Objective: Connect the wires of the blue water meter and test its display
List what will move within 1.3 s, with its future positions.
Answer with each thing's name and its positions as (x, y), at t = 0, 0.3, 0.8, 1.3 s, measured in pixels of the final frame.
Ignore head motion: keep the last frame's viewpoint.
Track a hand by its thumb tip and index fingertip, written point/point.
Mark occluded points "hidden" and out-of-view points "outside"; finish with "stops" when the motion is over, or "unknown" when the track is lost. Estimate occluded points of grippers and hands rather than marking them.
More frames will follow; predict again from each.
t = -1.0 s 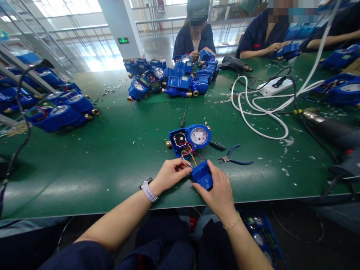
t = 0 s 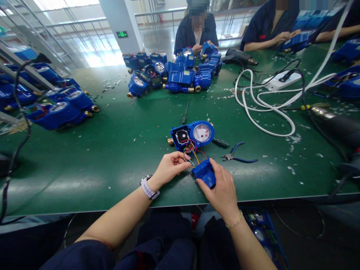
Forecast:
left hand: (193, 164)/(190, 161) (195, 162)/(189, 165) (190, 157)/(183, 162) (194, 158)/(193, 168)
right hand: (199, 177)/(210, 159) (199, 177)/(210, 159) (202, 176)/(210, 159) (198, 165)/(195, 165)

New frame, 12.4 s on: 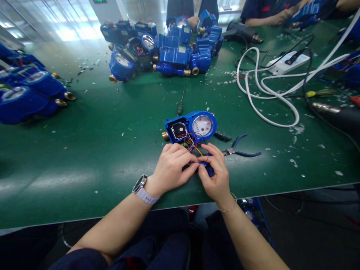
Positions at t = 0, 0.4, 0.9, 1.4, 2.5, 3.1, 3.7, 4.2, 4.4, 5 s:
left hand: (198, 163)/(195, 165) (194, 157)/(193, 161) (189, 153)/(188, 157) (191, 156)/(194, 156) (189, 156)/(191, 159) (189, 157)/(190, 159) (191, 161)/(193, 161) (190, 160)/(191, 161) (190, 159)/(191, 161) (186, 162)/(188, 163)
right hand: (202, 164)/(197, 161) (201, 164)/(198, 164) (202, 164)/(199, 165) (206, 160)/(204, 163) (200, 157)/(197, 162) (195, 157)/(194, 162) (198, 160)/(198, 165) stops

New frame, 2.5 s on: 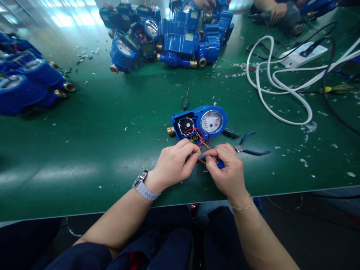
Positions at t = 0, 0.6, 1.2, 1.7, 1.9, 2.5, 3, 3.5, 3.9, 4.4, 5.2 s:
left hand: (197, 154)/(198, 156) (197, 154)/(198, 157) (199, 158)/(201, 159) (198, 157)/(199, 159) (198, 156)/(199, 159) (193, 160)/(196, 160) (194, 159)/(196, 162) (192, 155)/(194, 157) (197, 159)/(198, 161) stops

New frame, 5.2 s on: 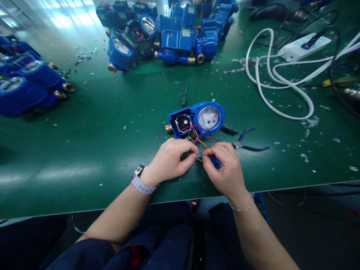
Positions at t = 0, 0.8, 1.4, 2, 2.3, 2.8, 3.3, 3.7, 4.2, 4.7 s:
left hand: (195, 154)/(196, 157) (191, 154)/(198, 157) (195, 154)/(196, 158) (197, 161)/(201, 159) (197, 158)/(200, 160) (191, 156)/(194, 157) (200, 158)/(200, 160) (201, 157)/(203, 159) (200, 158)/(203, 159) (202, 160)/(202, 161)
right hand: (206, 155)/(205, 160) (206, 154)/(205, 160) (206, 154)/(204, 159) (212, 161)/(214, 157) (207, 159)/(204, 158) (210, 159)/(207, 161) (207, 160)/(206, 162) (207, 159)/(206, 162) (211, 157)/(205, 162) (209, 159)/(205, 163)

